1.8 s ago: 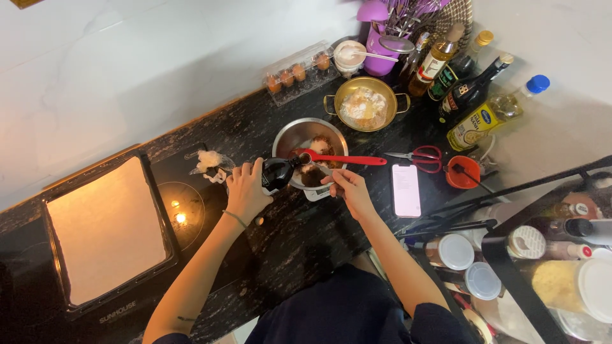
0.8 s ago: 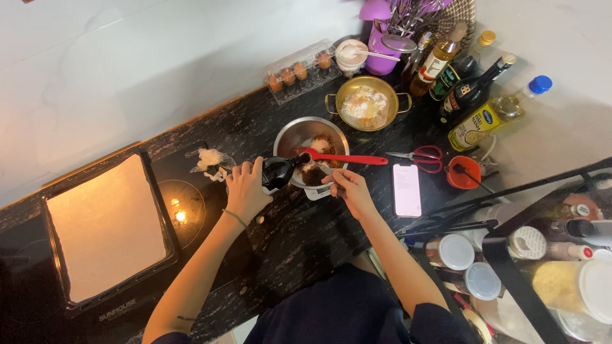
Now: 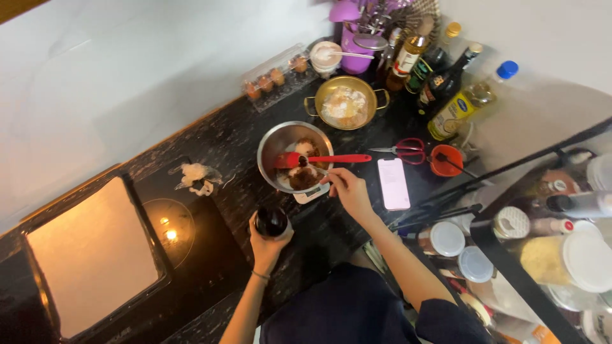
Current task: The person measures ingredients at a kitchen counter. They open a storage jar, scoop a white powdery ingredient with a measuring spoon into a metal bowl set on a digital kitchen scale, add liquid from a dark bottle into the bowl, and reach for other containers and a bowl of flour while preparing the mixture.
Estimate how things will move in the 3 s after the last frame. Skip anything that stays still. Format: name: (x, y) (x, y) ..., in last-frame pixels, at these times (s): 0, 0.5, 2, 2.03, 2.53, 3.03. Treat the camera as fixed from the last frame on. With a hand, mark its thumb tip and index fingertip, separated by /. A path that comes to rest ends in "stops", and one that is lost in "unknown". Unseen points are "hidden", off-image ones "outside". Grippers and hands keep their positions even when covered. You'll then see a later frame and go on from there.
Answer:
dark glass bottle with white label: (271, 222) (278, 236) (293, 240) stops
left hand: (290, 231)/(260, 211) (297, 244)/(271, 222) (289, 247)/(285, 227) (288, 247)/(283, 228) (287, 250)/(277, 225) (284, 251)/(284, 234)
right hand: (332, 176)/(328, 173) (328, 187)/(321, 175) stops

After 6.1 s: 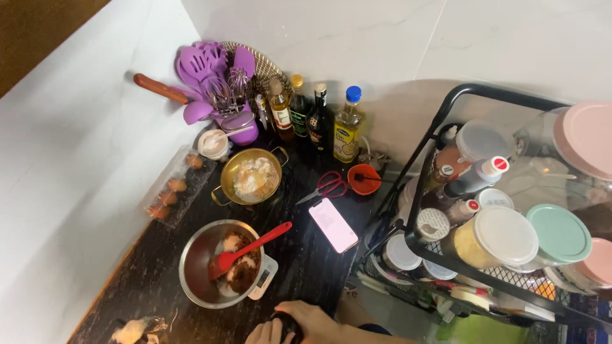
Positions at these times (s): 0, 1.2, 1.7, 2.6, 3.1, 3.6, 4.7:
dark glass bottle with white label: (286, 328) (294, 157) (298, 159) (291, 147) stops
small black bottle cap: hidden (297, 154) (299, 145) (288, 129) stops
right hand: (288, 340)/(280, 308) (285, 170)/(305, 147) (299, 177)/(310, 174) (308, 202)/(305, 180) outside/(264, 343) (288, 297)/(283, 282) (298, 298)/(288, 288)

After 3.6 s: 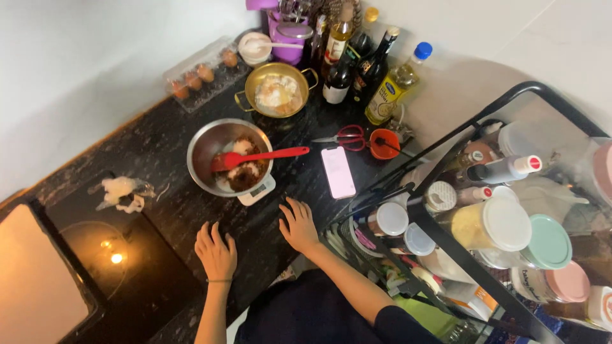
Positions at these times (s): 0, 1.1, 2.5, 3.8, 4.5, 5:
right hand: (280, 219)/(281, 203) (288, 223)/(285, 210) stops

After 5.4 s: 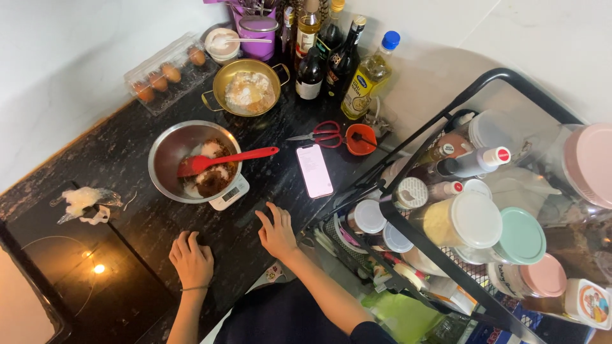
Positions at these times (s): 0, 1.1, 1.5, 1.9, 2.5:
left hand: (202, 245)/(195, 232) (201, 245)/(192, 231) (205, 244)/(199, 231) (206, 244)/(200, 231) (141, 203)/(126, 193)
right hand: (263, 225)/(258, 212) (263, 225)/(259, 211) (263, 224)/(259, 212) (263, 225)/(258, 210) (304, 191)/(307, 183)

